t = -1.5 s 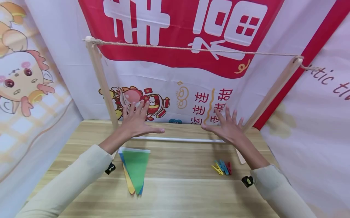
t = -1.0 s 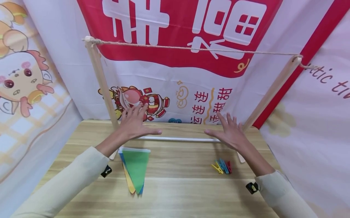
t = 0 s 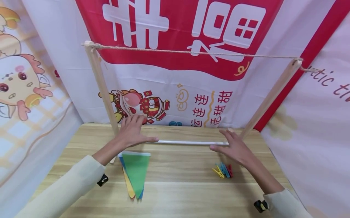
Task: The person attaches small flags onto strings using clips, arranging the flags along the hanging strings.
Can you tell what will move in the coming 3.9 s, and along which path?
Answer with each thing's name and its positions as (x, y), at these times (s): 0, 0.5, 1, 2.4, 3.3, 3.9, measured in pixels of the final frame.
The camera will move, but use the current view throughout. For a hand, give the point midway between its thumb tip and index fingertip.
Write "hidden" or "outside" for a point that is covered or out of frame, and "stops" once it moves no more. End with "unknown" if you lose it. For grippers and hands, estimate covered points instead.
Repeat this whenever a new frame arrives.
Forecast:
left hand: (150, 128) (147, 133) (145, 142) (133, 154) stops
right hand: (212, 137) (213, 153) (219, 159) (224, 165) (224, 164) (224, 162)

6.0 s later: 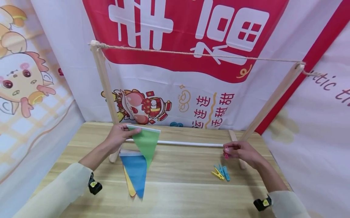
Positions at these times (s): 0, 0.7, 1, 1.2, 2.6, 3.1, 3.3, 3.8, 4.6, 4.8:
green triangular flag: (146, 142) (148, 133) (148, 128) (147, 125) (150, 106) (150, 103) (149, 102) (148, 96) (147, 86) (146, 85)
red clothespin: (226, 154) (222, 142) (218, 137) (216, 133) (215, 111) (215, 107) (213, 106) (208, 100) (206, 92) (204, 90)
left hand: (138, 129) (139, 120) (139, 116) (138, 112) (138, 93) (137, 88) (137, 85) (135, 79) (132, 68) (130, 66)
right hand: (221, 148) (217, 135) (214, 131) (212, 127) (211, 107) (209, 101) (208, 99) (204, 94) (200, 86) (198, 84)

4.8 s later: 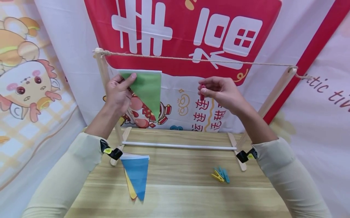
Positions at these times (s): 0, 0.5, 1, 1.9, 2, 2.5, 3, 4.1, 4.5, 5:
green triangular flag: (147, 88) (145, 84) (146, 80) (143, 78) (143, 78) (143, 78) (142, 76) stops
red clothespin: (202, 93) (196, 89) (188, 82) (169, 63) (168, 60) (163, 49) (156, 46) (138, 47) (136, 51) (135, 55)
left hand: (132, 71) (131, 65) (131, 61) (126, 58) (125, 58) (125, 58) (123, 56) stops
right hand: (197, 87) (192, 82) (183, 76) (165, 57) (163, 53) (159, 41) (152, 37) (134, 37) (130, 40) (128, 45)

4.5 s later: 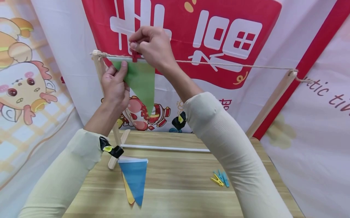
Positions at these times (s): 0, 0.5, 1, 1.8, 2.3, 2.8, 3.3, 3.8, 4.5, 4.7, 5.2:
left hand: (122, 58) (123, 57) (122, 56) (120, 59) (123, 66) (125, 72) (126, 74) (126, 76) (124, 80) (125, 83) (131, 90)
right hand: (128, 42) (126, 47) (125, 47) (131, 46) (142, 45) (152, 46) (155, 62) (165, 74) (178, 83) (180, 87) (185, 94)

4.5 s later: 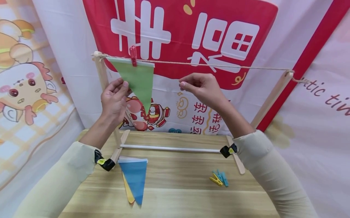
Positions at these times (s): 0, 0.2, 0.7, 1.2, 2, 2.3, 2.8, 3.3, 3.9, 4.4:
left hand: (124, 81) (125, 83) (131, 90) (134, 93) (136, 99) (137, 101) (138, 105) (140, 110) (140, 116) (141, 120)
right hand: (177, 84) (179, 87) (185, 94) (185, 99) (188, 104) (189, 106) (194, 111) (197, 116) (199, 121) (201, 126)

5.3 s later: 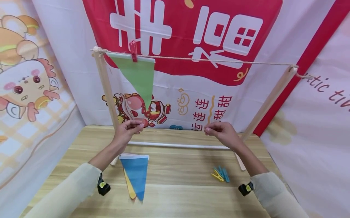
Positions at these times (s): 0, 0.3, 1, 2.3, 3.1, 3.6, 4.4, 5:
left hand: (140, 122) (141, 125) (141, 131) (140, 142) (138, 153) (133, 157) (131, 158) (130, 158)
right hand: (202, 130) (204, 132) (210, 142) (217, 159) (220, 168) (220, 170) (221, 169) (222, 164)

